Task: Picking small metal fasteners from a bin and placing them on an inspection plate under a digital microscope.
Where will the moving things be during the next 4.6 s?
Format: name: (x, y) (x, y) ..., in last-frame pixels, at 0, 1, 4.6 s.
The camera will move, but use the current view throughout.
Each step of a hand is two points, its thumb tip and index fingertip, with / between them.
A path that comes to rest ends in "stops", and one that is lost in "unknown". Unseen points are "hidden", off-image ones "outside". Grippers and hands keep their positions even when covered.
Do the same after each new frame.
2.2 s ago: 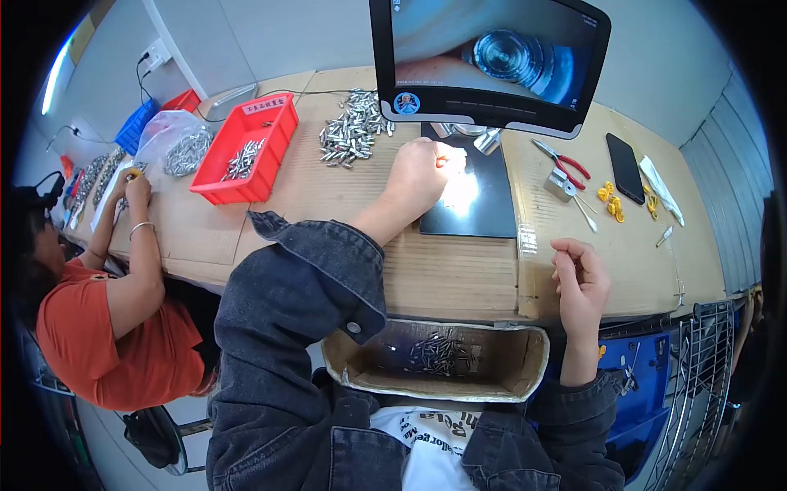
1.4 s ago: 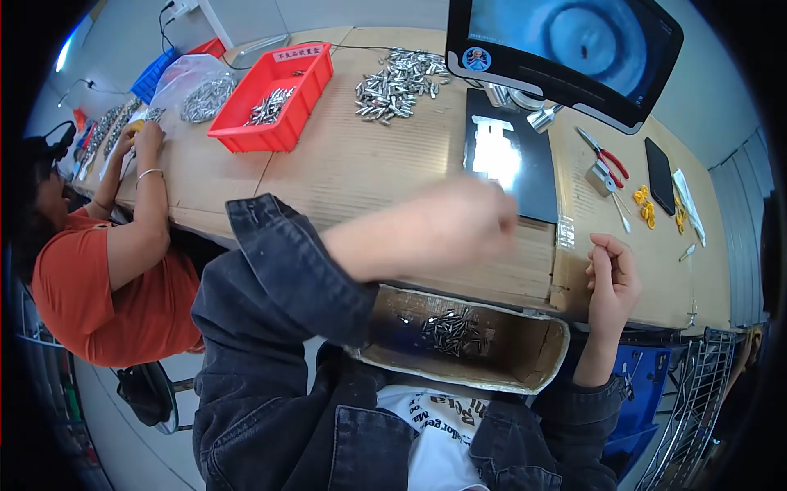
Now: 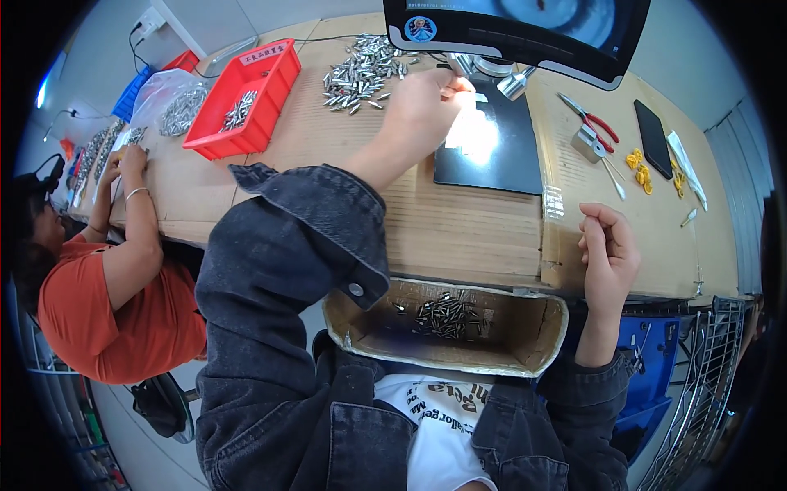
left hand: (463, 106)/(463, 100) (464, 118)/(459, 115) (379, 94)/(379, 94)

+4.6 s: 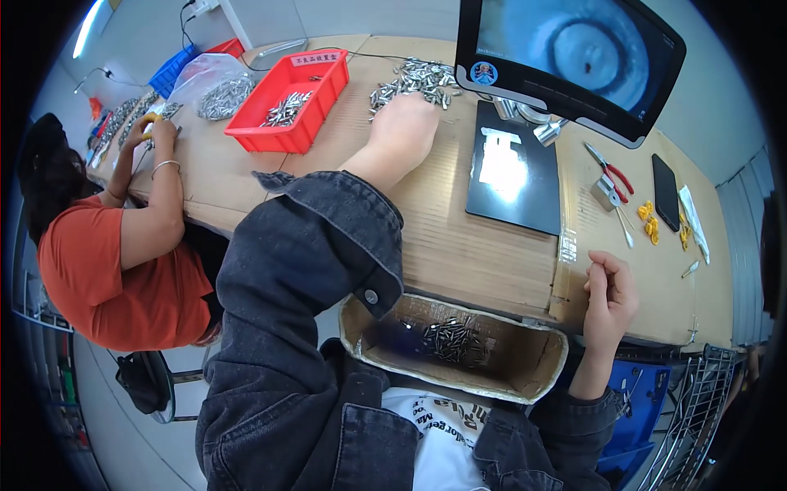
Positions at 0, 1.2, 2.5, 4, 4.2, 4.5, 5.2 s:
small silver metal fastener: hidden hidden hidden hidden hidden (434, 124) (505, 141)
left hand: (421, 119)/(420, 118) (494, 151)/(484, 149) (438, 137)/(440, 138) (429, 136)/(424, 134) (394, 118)/(390, 120) (433, 129)/(430, 127) (489, 152)/(492, 146)

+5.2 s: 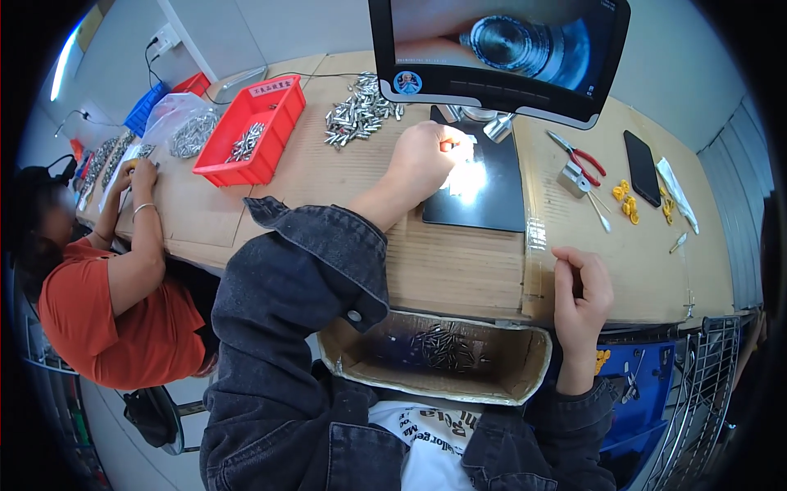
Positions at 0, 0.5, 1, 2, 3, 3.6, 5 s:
left hand: (449, 157)/(452, 150) (461, 285)/(464, 278) (362, 132)/(363, 131) (455, 153)/(456, 155) (381, 127)/(382, 126) (462, 149)/(458, 144) (260, 116)/(257, 112)

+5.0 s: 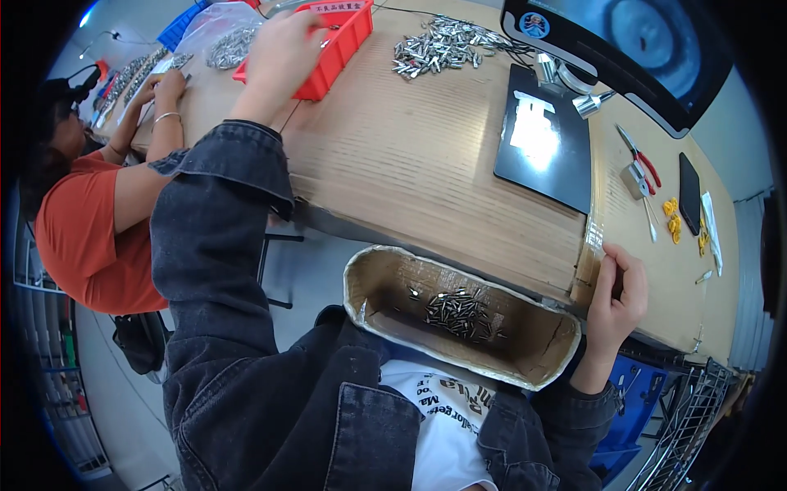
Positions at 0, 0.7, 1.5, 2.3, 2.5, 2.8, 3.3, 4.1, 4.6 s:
left hand: (318, 32)/(315, 28) (456, 66)/(453, 65) (518, 113)/(516, 110) (543, 223)/(530, 216) (528, 198)/(514, 192) (472, 57)/(471, 60) (485, 79)/(481, 77) (533, 118)/(531, 116) (517, 119)/(522, 111)

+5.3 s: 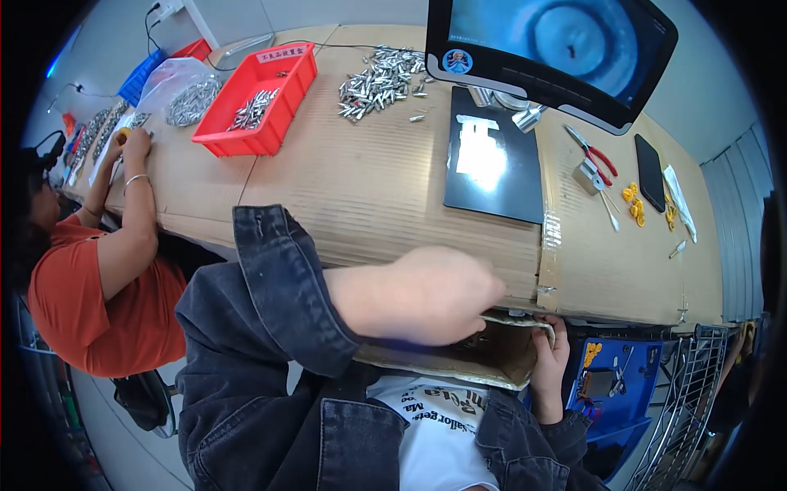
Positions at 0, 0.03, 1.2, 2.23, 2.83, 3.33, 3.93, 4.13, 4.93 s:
small silver metal fastener: (418, 118) (418, 118) (486, 133) (488, 131) hidden hidden hidden hidden hidden
left hand: (474, 313)/(468, 302) (475, 289)/(468, 281) (469, 142)/(465, 135) (473, 145)/(470, 138) (485, 296)/(480, 289) (420, 98)/(419, 99) (471, 141)/(480, 136) (469, 143)/(477, 135) (479, 283)/(475, 279)

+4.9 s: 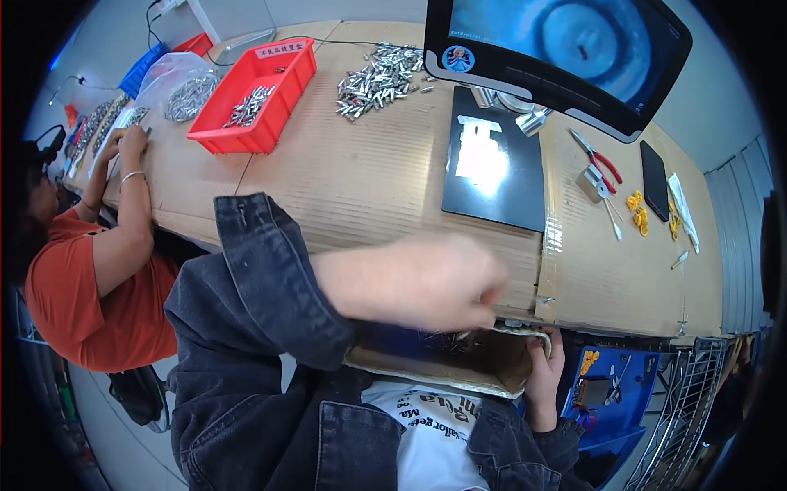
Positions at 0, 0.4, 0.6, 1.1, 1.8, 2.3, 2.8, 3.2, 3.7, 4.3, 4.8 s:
small silver metal fastener: hidden hidden (459, 104) (488, 136) hidden hidden hidden hidden hidden hidden hidden
left hand: (476, 291)/(472, 288) (426, 84)/(426, 83) (443, 115)/(446, 111) (476, 145)/(475, 137) (477, 281)/(468, 279) (417, 89)/(416, 86) (417, 151)/(421, 148) (469, 137)/(473, 132) (473, 145)/(472, 143) (446, 146)/(441, 143) (407, 104)/(408, 98)

